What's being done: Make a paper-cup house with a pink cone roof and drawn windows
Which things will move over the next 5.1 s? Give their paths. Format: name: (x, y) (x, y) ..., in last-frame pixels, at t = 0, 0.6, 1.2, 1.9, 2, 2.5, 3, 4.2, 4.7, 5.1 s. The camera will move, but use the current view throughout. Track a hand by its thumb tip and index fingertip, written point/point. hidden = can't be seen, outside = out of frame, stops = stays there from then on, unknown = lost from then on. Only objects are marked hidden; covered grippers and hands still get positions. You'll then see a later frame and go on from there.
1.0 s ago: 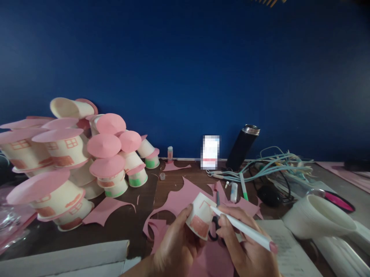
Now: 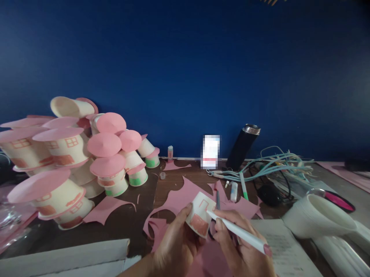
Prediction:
white marker with pink end: (239, 232) (237, 235) (238, 234) (238, 232) (241, 233) (244, 230) (242, 229) (241, 229) (247, 227) (245, 225)
right hand: (219, 223)/(214, 214) (217, 227)/(211, 216) (218, 226)/(212, 215) (218, 226)/(214, 216) (220, 225)/(215, 215) (221, 223)/(217, 211) (220, 223)/(216, 211) (221, 222)/(217, 212) (224, 219)/(221, 209) (223, 219)/(219, 209)

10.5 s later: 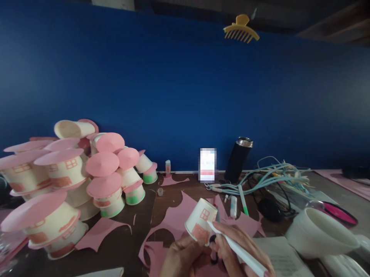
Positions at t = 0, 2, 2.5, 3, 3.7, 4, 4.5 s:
white marker with pink end: (239, 249) (230, 228) (247, 225) (243, 235) (236, 252) (237, 251) (239, 249)
right hand: (220, 240)/(214, 226) (218, 223)/(219, 209) (236, 218)/(233, 204) unknown

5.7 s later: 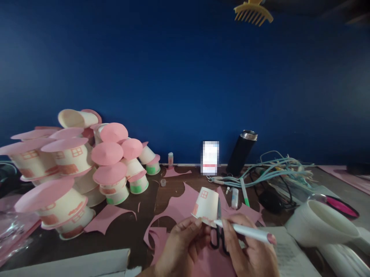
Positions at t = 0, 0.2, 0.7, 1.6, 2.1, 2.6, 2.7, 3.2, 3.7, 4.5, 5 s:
white marker with pink end: (243, 230) (240, 235) (239, 236) (241, 236) (240, 233) (241, 233) (241, 234) (246, 236) (240, 234) (240, 234) (238, 235)
left hand: (204, 220)/(204, 222) (204, 221)/(206, 223) (205, 223)/(208, 225) (208, 224)/(212, 229) (205, 222)/(208, 225) (203, 220)/(207, 224) (203, 220)/(206, 223) (200, 218)/(201, 220) (201, 221)/(203, 223) (202, 221)/(205, 223) (204, 221)/(209, 224)
right hand: (225, 225)/(221, 230) (224, 228)/(218, 226) (222, 231)/(216, 228) (221, 230)/(216, 227) (222, 227)/(217, 229) (223, 226)/(218, 225) (223, 226)/(218, 225) (227, 229)/(222, 229) (222, 230)/(216, 228) (223, 228)/(218, 227) (219, 231)/(213, 227)

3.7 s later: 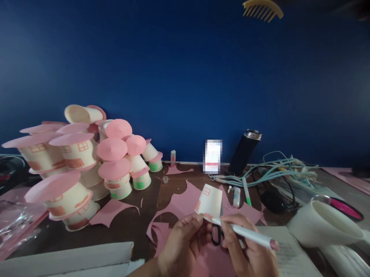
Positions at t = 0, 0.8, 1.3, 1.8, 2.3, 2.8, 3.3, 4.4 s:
white paper cup with drawn window and door: (209, 202) (210, 203) (210, 202) (209, 202) (203, 196) (198, 192) stops
white marker with pink end: (243, 232) (243, 231) (241, 233) (247, 233) (257, 235) (244, 218) (238, 222) (235, 221)
left hand: (204, 217)/(206, 220) (205, 217)/(207, 219) (207, 218)/(212, 221) (208, 218)/(212, 220) (201, 214)/(202, 213) (197, 211)/(198, 208) (196, 211)/(194, 206) (196, 212)/(196, 209)
right hand: (225, 227)/(219, 225) (226, 225)/(221, 224) (222, 227)/(216, 224) (225, 224)/(220, 222) (238, 221)/(234, 208) (234, 213)/(232, 199) (229, 215)/(225, 203) (227, 215)/(223, 202)

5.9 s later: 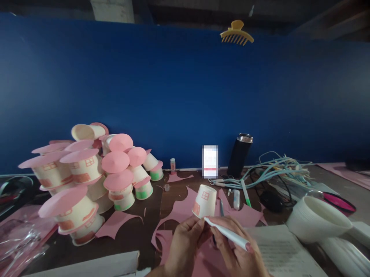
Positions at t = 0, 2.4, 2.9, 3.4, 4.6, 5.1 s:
white paper cup with drawn window and door: (205, 202) hidden hidden (194, 194) (179, 182) (178, 185)
white marker with pink end: (228, 233) (229, 222) (231, 216) (232, 217) (229, 221) (239, 203)
right hand: (218, 232)/(209, 220) (241, 223)/(228, 203) (232, 223)/(224, 221) (234, 215)/(226, 212) (238, 220)/(229, 224) (239, 207)/(234, 198)

